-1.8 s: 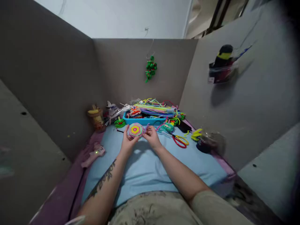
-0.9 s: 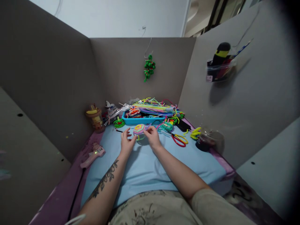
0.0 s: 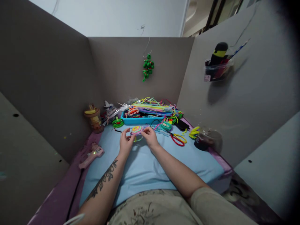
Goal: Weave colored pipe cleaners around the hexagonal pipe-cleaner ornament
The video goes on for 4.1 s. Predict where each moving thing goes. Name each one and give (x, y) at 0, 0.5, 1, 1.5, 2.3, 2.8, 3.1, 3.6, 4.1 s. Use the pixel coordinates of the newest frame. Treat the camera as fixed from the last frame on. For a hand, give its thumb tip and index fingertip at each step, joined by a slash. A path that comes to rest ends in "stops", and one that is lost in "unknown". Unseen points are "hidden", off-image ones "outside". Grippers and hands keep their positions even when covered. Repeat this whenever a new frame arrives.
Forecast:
left hand: (136, 134)/(130, 128) (138, 136)/(136, 130) (136, 135)/(134, 130) (135, 134)/(134, 130) (137, 134)/(134, 130) (135, 134)/(133, 129) (135, 134)/(132, 129) (137, 135)/(135, 130) (138, 135)/(136, 130)
right hand: (141, 132)/(144, 132) (139, 134)/(142, 133) (144, 133)/(142, 132) (140, 133)/(140, 133) (137, 135)/(140, 130) (136, 139)/(134, 140) (140, 133)/(140, 132) (139, 132)/(140, 134) (139, 134)/(139, 135)

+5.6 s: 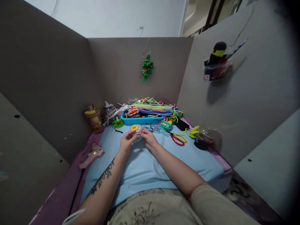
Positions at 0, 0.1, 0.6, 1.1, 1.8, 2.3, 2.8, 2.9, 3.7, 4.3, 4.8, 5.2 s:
right hand: (139, 132)/(141, 135) (139, 132)/(140, 134) (145, 129)/(144, 129) (143, 130)/(143, 130) (143, 131)/(144, 135) (144, 129)/(145, 132) (140, 132)/(141, 137) (140, 132)/(142, 136) (139, 133)/(140, 136) (141, 131)/(143, 131) (141, 131)/(140, 134) (140, 132)/(141, 136)

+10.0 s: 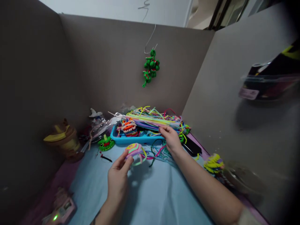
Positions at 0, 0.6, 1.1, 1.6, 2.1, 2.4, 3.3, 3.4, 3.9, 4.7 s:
multicolored hexagonal pipe-cleaner ornament: (135, 152) (127, 150) (121, 147) (126, 154) (120, 180) (122, 178) (129, 174) (128, 174) (127, 176) (131, 176)
pale yellow-green pipe cleaner: hidden (150, 119) (147, 115) (145, 155) (151, 184) (163, 193) (147, 180) (144, 178) (157, 171) (169, 184)
left hand: (133, 156)/(127, 150) (123, 153)/(121, 151) (123, 158)/(122, 156) (127, 162)/(127, 156) (108, 182)/(108, 169) (118, 187)/(114, 166) (123, 177)/(118, 167) (123, 178)/(118, 168) (121, 178)/(116, 168) (130, 185)/(125, 171)
right hand: (160, 129)/(159, 130) (146, 120)/(146, 120) (148, 117)/(143, 115) (141, 158)/(136, 155) (138, 180)/(129, 173) (132, 184)/(129, 180) (136, 191)/(132, 183) (138, 186)/(132, 182) (138, 184)/(130, 184) (139, 175)/(136, 173)

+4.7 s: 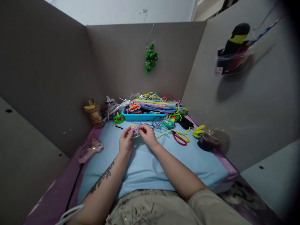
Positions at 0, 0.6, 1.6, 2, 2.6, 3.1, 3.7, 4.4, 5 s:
left hand: (134, 131)/(131, 128) (137, 132)/(135, 127) (138, 135)/(139, 131) (136, 133)/(135, 128) (136, 133)/(135, 128) (135, 133)/(135, 128) (134, 133)/(133, 132) (136, 132)/(134, 132) (135, 131)/(130, 128)

